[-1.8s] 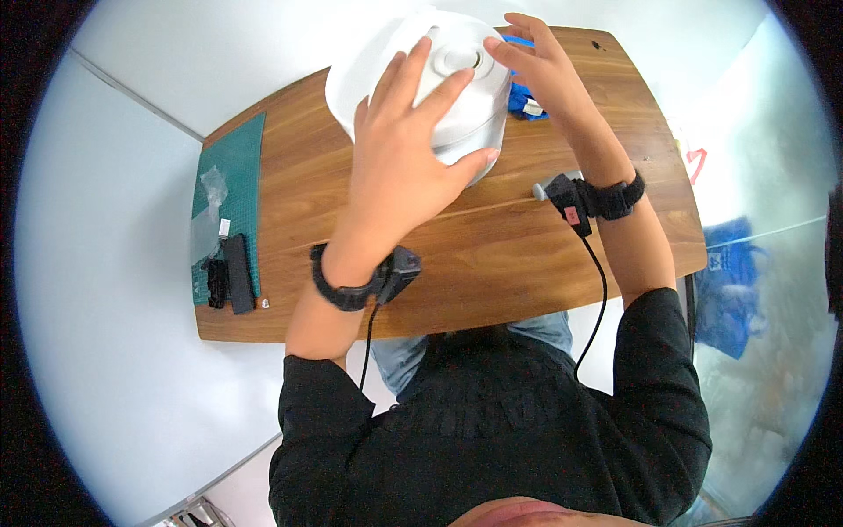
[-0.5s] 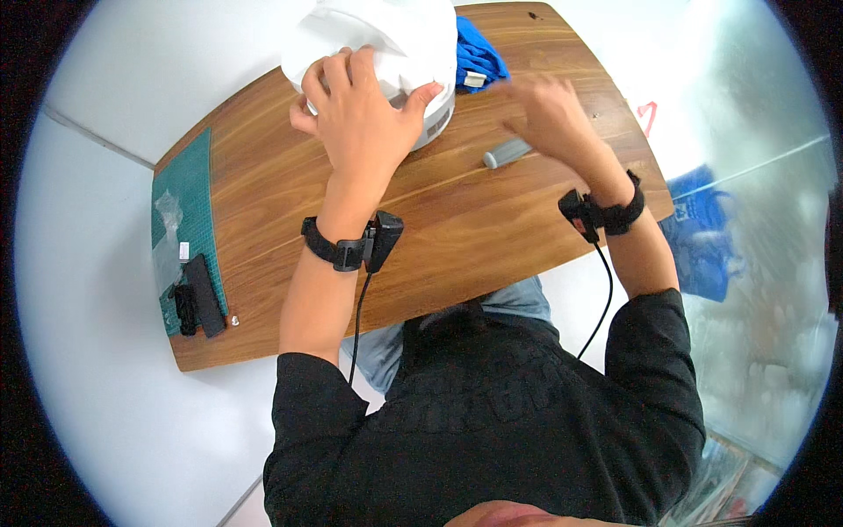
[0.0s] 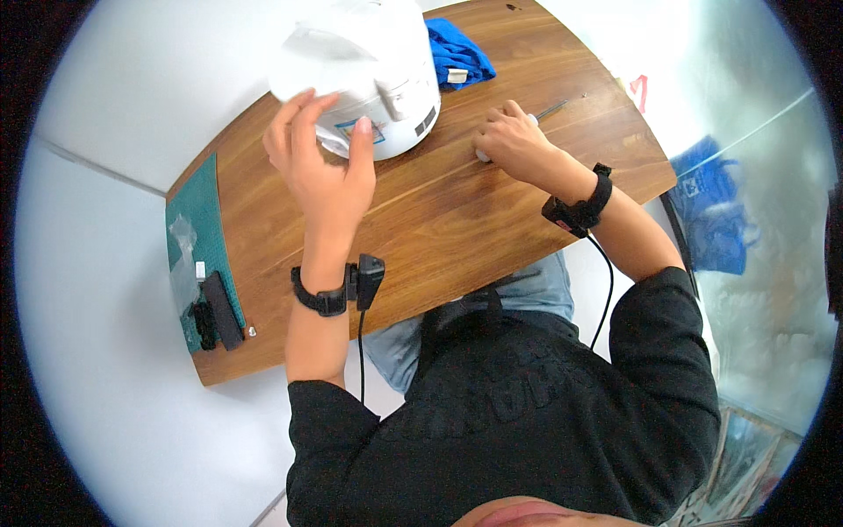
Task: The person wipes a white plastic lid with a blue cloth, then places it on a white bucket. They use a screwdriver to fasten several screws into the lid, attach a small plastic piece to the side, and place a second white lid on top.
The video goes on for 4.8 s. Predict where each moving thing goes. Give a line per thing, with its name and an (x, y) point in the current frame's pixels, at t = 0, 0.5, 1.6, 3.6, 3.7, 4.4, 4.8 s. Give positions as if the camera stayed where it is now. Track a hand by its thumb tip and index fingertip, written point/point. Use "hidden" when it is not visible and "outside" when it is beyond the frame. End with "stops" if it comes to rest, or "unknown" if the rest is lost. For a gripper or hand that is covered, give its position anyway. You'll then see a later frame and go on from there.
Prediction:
gray-handled screwdriver: (524, 125) (642, 92) (601, 98) (553, 120) stops
left hand: (365, 120)/(337, 98) (539, 97)/(531, 89) (490, 97)/(491, 104) (435, 115)/(444, 118) (435, 115)/(444, 119) (437, 118)/(446, 120) (434, 122)/(440, 119)
right hand: (486, 148)/(487, 147) (632, 84)/(655, 82) (631, 119)/(620, 116) (600, 138)/(586, 133) (600, 138)/(585, 134) (598, 129)/(586, 126) (595, 126)/(583, 128)

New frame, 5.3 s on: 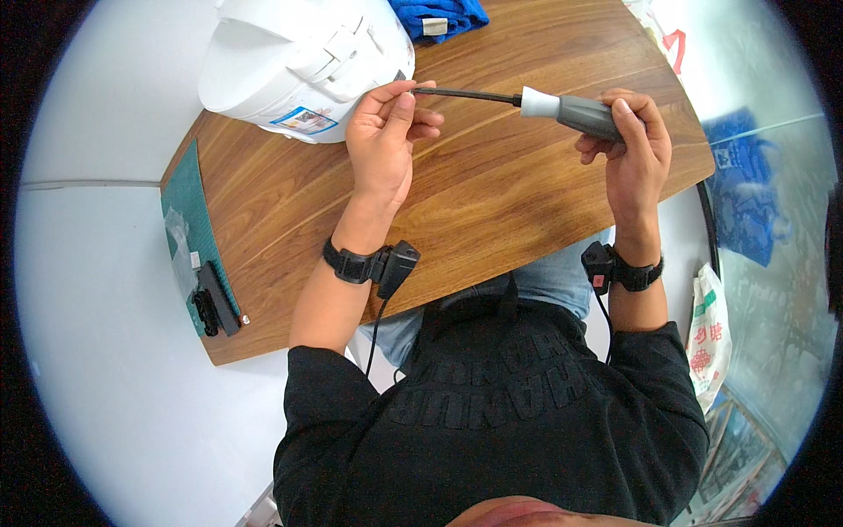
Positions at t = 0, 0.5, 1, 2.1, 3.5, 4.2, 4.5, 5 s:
white rice cooker: (307, 63) (307, 63) (307, 63) (327, 63) (317, 52) stops
gray-handled screwdriver: (541, 104) (540, 109) (531, 102) (505, 85) (535, 3) (538, 4) stops
left hand: (405, 93)/(411, 82) (408, 97)/(420, 91) (387, 73)/(406, 61) (322, 104)/(282, 45) (365, 80)/(317, 28) stops
right hand: (622, 101)/(606, 98) (616, 125)/(608, 110) (581, 136)/(586, 105) (562, 132)/(578, 90) outside (652, 3)/outside (669, 7)/outside (657, 14)/outside

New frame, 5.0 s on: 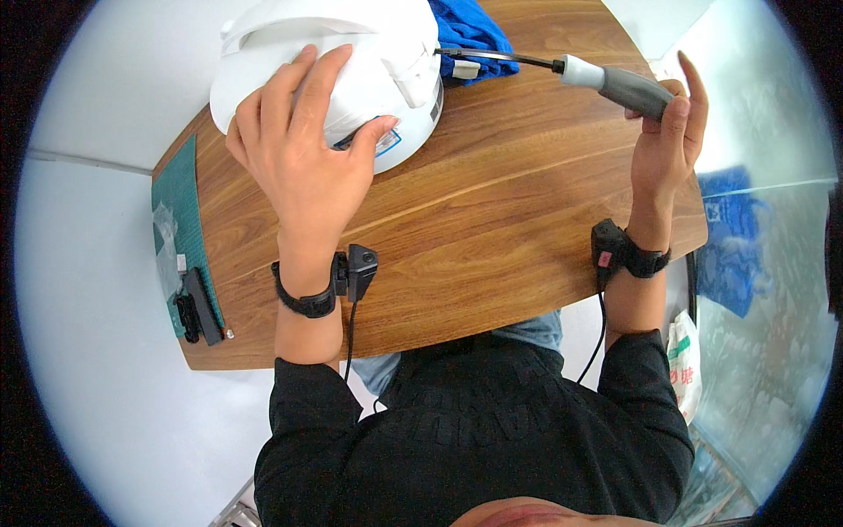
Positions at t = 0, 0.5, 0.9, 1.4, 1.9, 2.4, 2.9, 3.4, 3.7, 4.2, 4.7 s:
gray-handled screwdriver: (577, 71) (574, 75) (579, 78) (581, 75) (578, 79) (577, 79) (579, 74) (577, 74) (578, 75) (574, 83) (565, 120)
right hand: (691, 103)/(668, 53) (658, 93)/(655, 57) (670, 102)/(656, 58) (656, 100)/(648, 65) (665, 99)/(645, 67) (680, 111)/(661, 57) (677, 100)/(673, 52) (666, 97)/(669, 60) (668, 99)/(665, 64) (659, 103)/(654, 80) (599, 148)/(600, 104)

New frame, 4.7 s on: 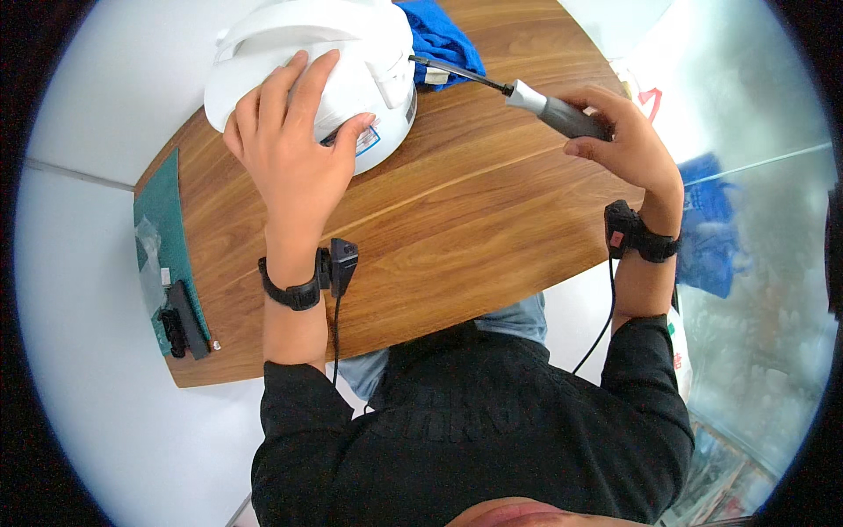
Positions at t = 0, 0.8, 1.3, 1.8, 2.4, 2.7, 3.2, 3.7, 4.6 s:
white rice cooker: (319, 79) (331, 90) (298, 87) (290, 86) (288, 86) (286, 83) (290, 83) (289, 83) (296, 80)
gray-handled screwdriver: (526, 97) (554, 99) (543, 98) stops
blue cloth: (443, 46) (443, 46) (443, 46) (428, 41) (234, 37) (240, 41) (271, 19) (231, 53) (308, 1)
left hand: (369, 118)/(335, 57) (342, 132)/(334, 74) (281, 156)/(251, 99) (346, 131)/(270, 87) (364, 118)/(278, 39) (362, 116)/(283, 34) (355, 109)/(288, 38) (346, 121)/(283, 46) (350, 126)/(287, 52)
right hand: (564, 139)/(563, 99) (558, 120)/(576, 124) (513, 65)/(540, 39) (419, 54)/(422, 13) (418, 40)/outside (401, 36)/(313, 26) (373, 4)/(312, 13) (399, 29)/(316, 60) outside/(302, 5)

